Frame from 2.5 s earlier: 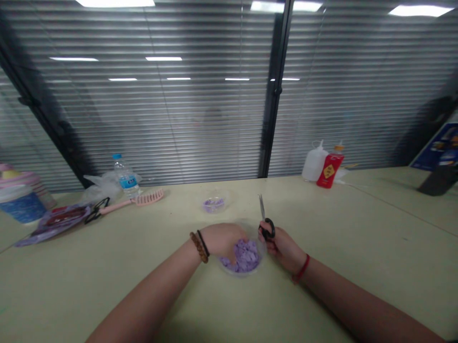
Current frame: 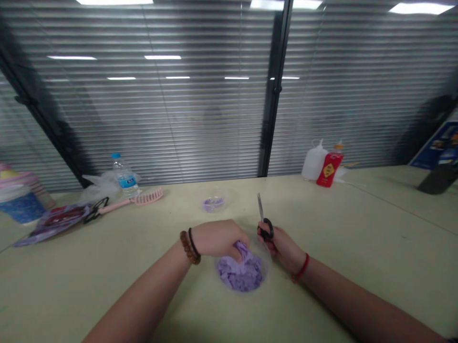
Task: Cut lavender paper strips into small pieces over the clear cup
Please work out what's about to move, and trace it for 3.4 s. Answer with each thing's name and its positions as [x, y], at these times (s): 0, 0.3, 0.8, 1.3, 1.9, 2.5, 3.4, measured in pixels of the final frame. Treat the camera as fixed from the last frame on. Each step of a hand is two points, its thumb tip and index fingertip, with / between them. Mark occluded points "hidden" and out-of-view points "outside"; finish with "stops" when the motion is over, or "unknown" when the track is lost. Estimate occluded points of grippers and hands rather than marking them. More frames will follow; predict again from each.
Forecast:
clear bowl of lavender paper pieces: [241, 270] [241, 270] [239, 278] [235, 280] [239, 285] [232, 281] [232, 281]
left hand: [243, 264]/[247, 257] [245, 261]/[252, 255] [236, 285]/[252, 278] [234, 265]/[247, 262] [237, 300]/[254, 282] [228, 257]/[235, 275] [226, 287]/[237, 273]

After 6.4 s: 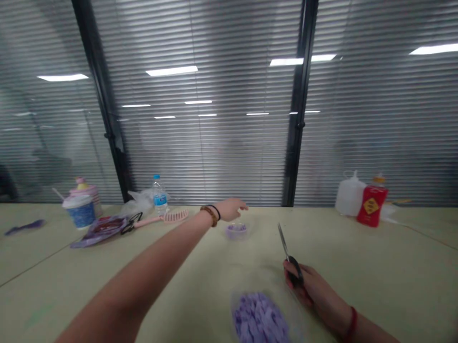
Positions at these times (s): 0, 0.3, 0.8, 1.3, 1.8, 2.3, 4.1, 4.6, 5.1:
small clear plastic cup: [237, 230] [237, 230] [235, 233] [235, 237] [239, 239] [245, 243] stops
long lavender paper strip: hidden hidden [234, 225] [234, 220] [219, 218] [204, 215] [200, 249] [196, 257] [200, 251]
left hand: [246, 217]/[248, 213] [235, 241]/[246, 230] [230, 224]/[235, 225] [230, 222]/[235, 222] unknown
right hand: [282, 259]/[286, 278] [282, 263]/[287, 279] [281, 263]/[287, 280] [281, 263]/[288, 281] [281, 264]/[289, 284] [279, 266]/[290, 287] [286, 263]/[293, 283] [297, 264]/[298, 262] unknown

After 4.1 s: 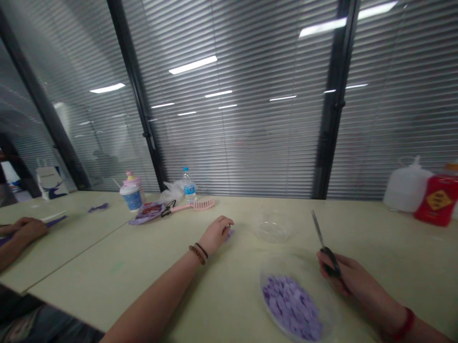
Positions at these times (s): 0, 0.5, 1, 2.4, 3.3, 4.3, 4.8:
long lavender paper strip: [229, 232] [226, 239] [230, 234] [266, 216] [282, 220] [277, 219] [291, 245]
left hand: [229, 228]/[236, 226] [236, 227]/[235, 223] [239, 220]/[238, 221] [258, 225]/[258, 226] [290, 224]/[289, 227] [228, 236]/[221, 248] unknown
right hand: [317, 252]/[324, 272] [329, 256]/[331, 254] unknown

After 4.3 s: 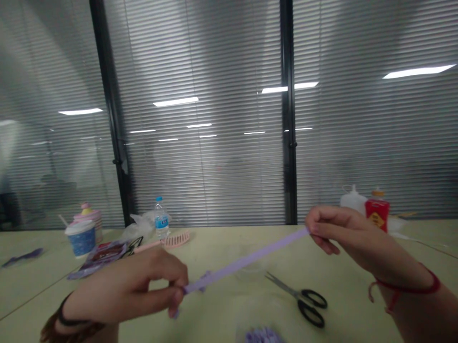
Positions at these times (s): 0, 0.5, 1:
long lavender paper strip: [245, 261] [257, 294] hidden
right hand: [306, 227]/[315, 237] [282, 276]/[293, 280] [275, 280]/[284, 290]

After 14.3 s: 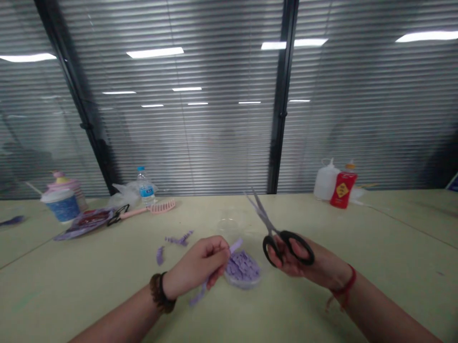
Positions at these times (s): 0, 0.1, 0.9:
black-handled scissors: [274, 232] [280, 255] [258, 285]
long lavender paper strip: [217, 267] [214, 263] [230, 258]
left hand: [233, 252]/[224, 262] [230, 243]/[223, 254] [224, 261]/[218, 272]
right hand: [293, 249]/[275, 259] [291, 280]/[282, 289] [251, 301]/[267, 317]

